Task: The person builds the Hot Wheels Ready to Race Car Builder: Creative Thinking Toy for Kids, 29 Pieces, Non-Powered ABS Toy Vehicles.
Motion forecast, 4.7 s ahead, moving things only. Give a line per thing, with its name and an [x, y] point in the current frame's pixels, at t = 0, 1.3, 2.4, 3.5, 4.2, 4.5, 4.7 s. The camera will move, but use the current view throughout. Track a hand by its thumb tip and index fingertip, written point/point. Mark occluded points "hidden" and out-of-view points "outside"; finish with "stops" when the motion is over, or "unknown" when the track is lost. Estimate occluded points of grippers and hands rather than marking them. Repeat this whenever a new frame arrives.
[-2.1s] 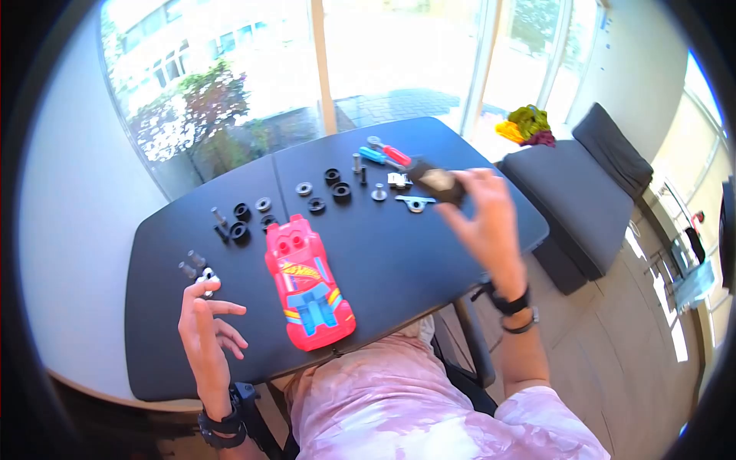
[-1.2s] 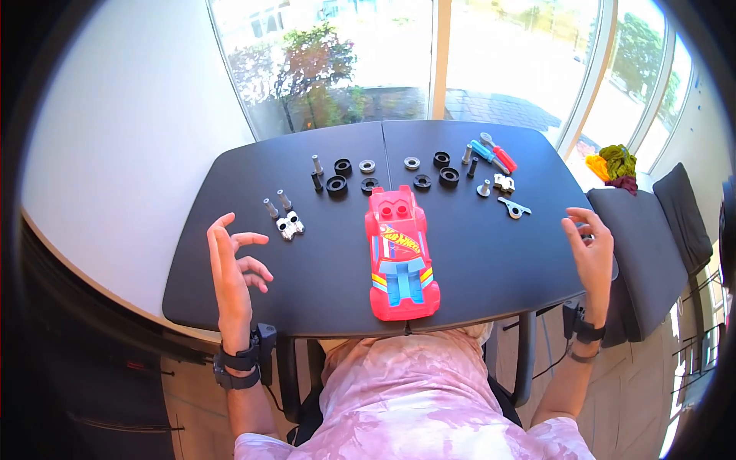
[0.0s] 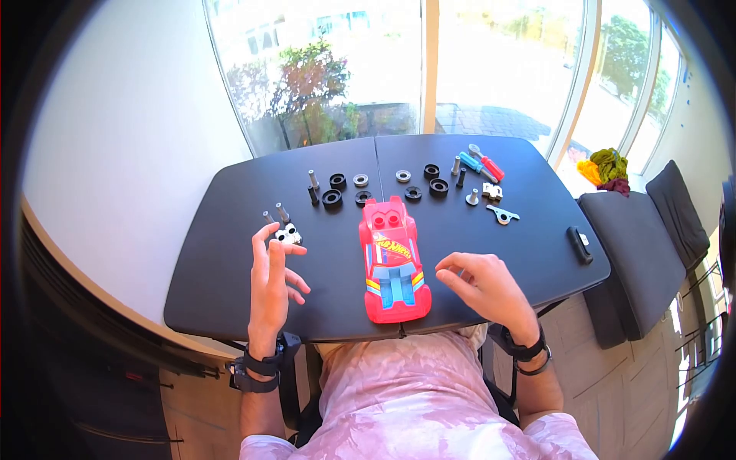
red toy car body: [392, 260] [397, 277] [438, 237] [434, 236] stops
black toy tire: [332, 199] [332, 199] [332, 199] [336, 226] [417, 267] [419, 267] [426, 263]
left hand: [270, 237]/[279, 224] [345, 296]/[355, 262] [271, 228]/[269, 224] [337, 234]/[329, 229] [427, 292]/[418, 244] [429, 299]/[411, 264] [379, 270]/[344, 278]
right hand: [441, 274]/[444, 271] [467, 235]/[487, 208] [463, 237]/[422, 248] [462, 236]/[419, 247] [455, 236]/[411, 239] [458, 236]/[417, 243] [457, 235]/[419, 246]

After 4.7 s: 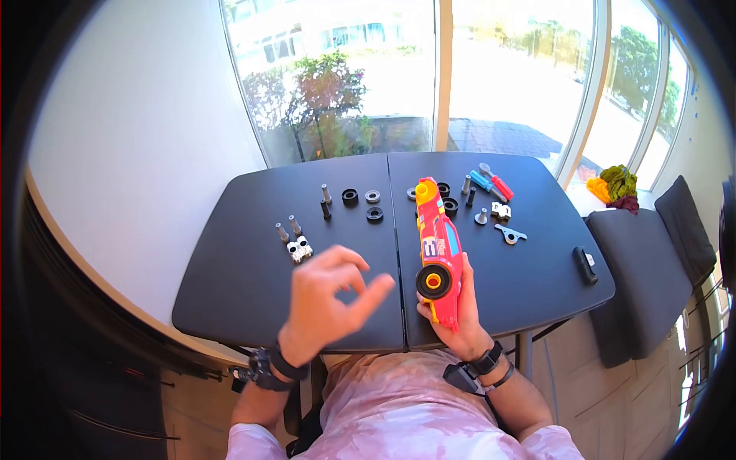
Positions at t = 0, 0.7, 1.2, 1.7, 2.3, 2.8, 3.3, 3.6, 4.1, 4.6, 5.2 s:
black toy tire: [434, 281] [431, 283] [431, 284] [426, 285] [422, 288] [422, 290] [423, 293] [424, 291] stops
black wheel rim: [375, 214] [377, 212] [375, 224] [422, 285] [420, 291] [420, 293] [421, 294] [423, 292] [424, 294] [424, 287] [424, 286]
left hand: [387, 287]/[354, 293] [378, 220]/[375, 206] [377, 230]/[370, 215] [423, 302]/[423, 266] [421, 309]/[420, 276] [422, 311]/[423, 274] [412, 314]/[432, 280] [414, 311]/[427, 276] [416, 313]/[424, 278] [335, 222]/[344, 214] [336, 205]/[339, 201]

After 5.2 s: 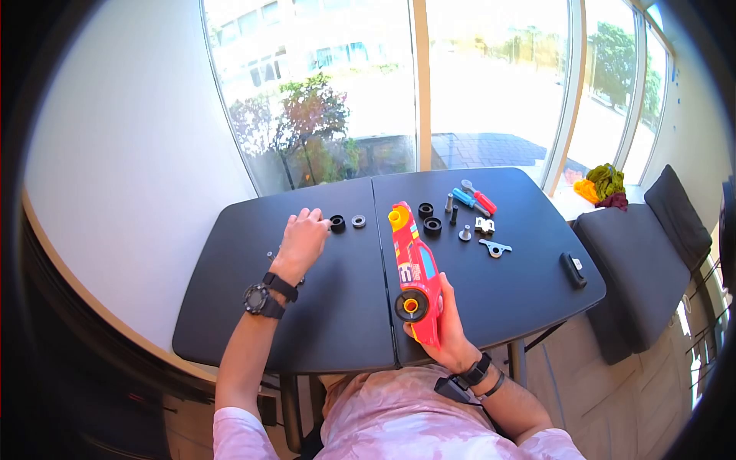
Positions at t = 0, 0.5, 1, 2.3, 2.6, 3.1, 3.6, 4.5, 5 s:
black toy screw: hidden [375, 300] [399, 315] [400, 318] [400, 315] [404, 315] [407, 315] [392, 317] [412, 308]
left hand: [323, 232]/[326, 228] [372, 307]/[380, 277] [400, 319]/[412, 298] [408, 333]/[406, 309] [396, 325]/[408, 301] [413, 335]/[410, 302] [414, 342]/[410, 310] [403, 324]/[392, 309] [382, 334]/[353, 334]

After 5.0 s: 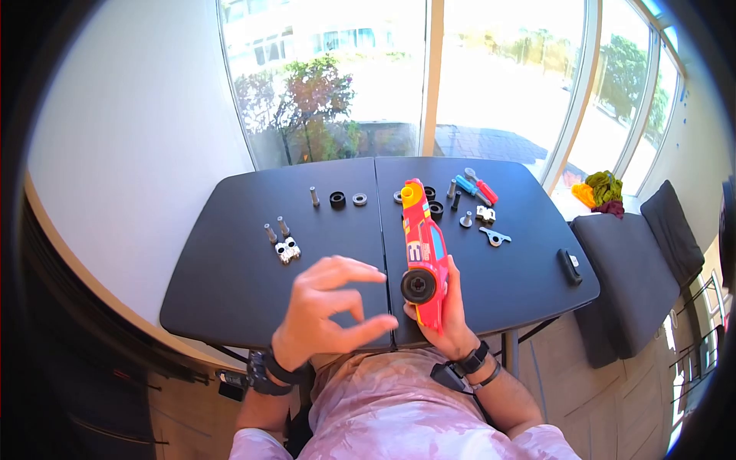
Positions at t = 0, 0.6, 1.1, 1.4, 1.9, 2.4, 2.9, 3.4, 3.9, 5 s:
red toy car body: [425, 253] [421, 252] [412, 257] [416, 258] [421, 253] [417, 255] [415, 259] stops
black toy tire: [419, 285] [416, 287] [406, 296] [408, 298] [415, 291] [410, 294] [407, 297] [404, 300] stops
black wheel rim: [417, 286] [414, 287] [403, 296] [407, 298] [413, 291] [407, 294] [406, 299] [401, 300] stops
black toy screw: [416, 286] [413, 288] [401, 297] [404, 299] [412, 292] [406, 295] [403, 298] [399, 301] stops
black toy tire: [337, 200] [340, 200] [368, 180] [393, 199] [402, 195] [397, 197] [396, 200] [392, 200] stops
gray wheel rim: [359, 199] [359, 199] [359, 199] [359, 199] [359, 199] [364, 179] [389, 190] [394, 192] [390, 192] [387, 196]
left hand: [387, 311]/[358, 309] [339, 204]/[335, 200] [370, 193]/[365, 167] [399, 223]/[393, 183] [361, 185]/[363, 177] [361, 194]/[365, 179] [380, 211]/[395, 180] [384, 215]/[401, 183] [383, 212]/[385, 183] [386, 211]/[384, 189]

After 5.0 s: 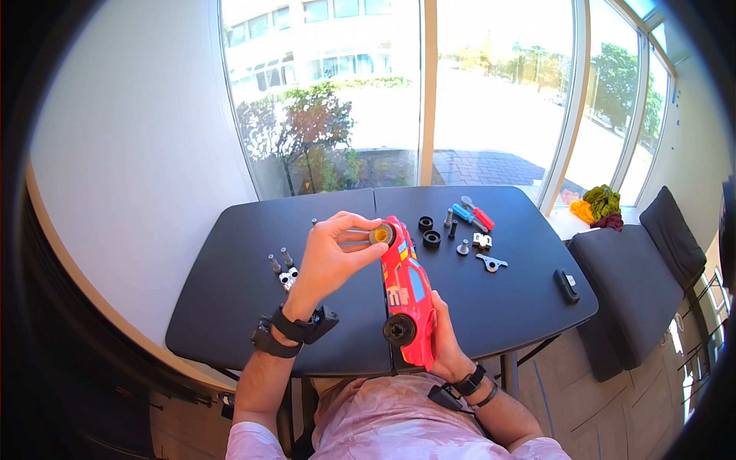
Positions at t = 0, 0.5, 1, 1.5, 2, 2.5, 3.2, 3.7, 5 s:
red toy car body: [408, 291] [419, 284] [416, 287] [412, 287] [414, 290] [412, 289] [412, 289] [412, 289] [370, 290]
black toy tire: [400, 329] [414, 319] [410, 323] [407, 325] [407, 326] [407, 328] [406, 328] [406, 328] hidden
black wheel rim: [398, 330] [413, 319] [408, 324] [405, 325] [406, 327] [406, 328] [405, 328] [405, 328] hidden
black toy screw: [396, 331] [413, 320] [407, 325] [403, 326] [405, 328] [403, 329] [403, 329] [403, 329] hidden
black toy tire: [385, 235] [400, 229] [394, 231] [391, 232] [392, 234] [390, 232] [391, 235] [390, 233] hidden
gray wheel rim: [381, 236] [399, 229] [393, 231] [389, 232] [390, 234] [388, 232] [389, 235] [388, 233] hidden
gray toy screw: [314, 222] [314, 222] [326, 217] [337, 212] [383, 233] [386, 232] [386, 233] [387, 232] hidden
left hand: [383, 245]/[380, 224] [377, 249]/[372, 239] [318, 232]/[322, 224] [336, 213]/[336, 202] [384, 240]/[390, 219] [380, 233]/[381, 201] [385, 238]/[379, 195] [387, 235]/[378, 199] [358, 293]/[365, 279]
right hand: [436, 289]/[398, 294] [444, 287]/[408, 298] [440, 289]/[404, 293] [441, 284]/[404, 294] [439, 290]/[403, 293] [439, 288]/[403, 293] [438, 290]/[402, 293] [439, 288]/[403, 293] [395, 325]/[401, 279]

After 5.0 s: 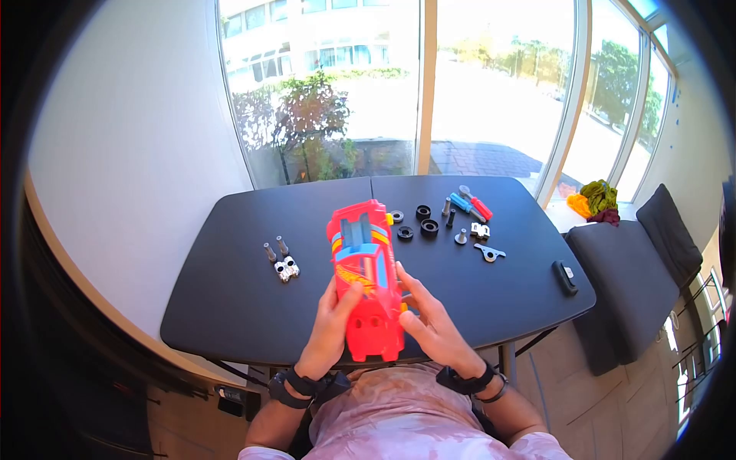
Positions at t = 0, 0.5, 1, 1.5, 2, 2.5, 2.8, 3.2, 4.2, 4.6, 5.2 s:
red toy car body: [367, 278] [350, 282] stops
black toy tire: [429, 228] [429, 228] [421, 245] [370, 304] stops
black wheel rim: [405, 233] [405, 233] [405, 233] [405, 233] [405, 233] [393, 232] [386, 288] [376, 300] stops
left hand: [354, 281]/[361, 267] [322, 278]/[354, 276] stops
right hand: [393, 314]/[398, 267] [431, 221]/[431, 217] [423, 250]/[430, 243] [374, 322]/[377, 297] [407, 240]/[407, 234] [392, 242]/[392, 226] [392, 306]/[379, 269] [381, 317]/[372, 283] [381, 317]/[372, 289] [442, 229]/[436, 217] [443, 210]/[435, 204]

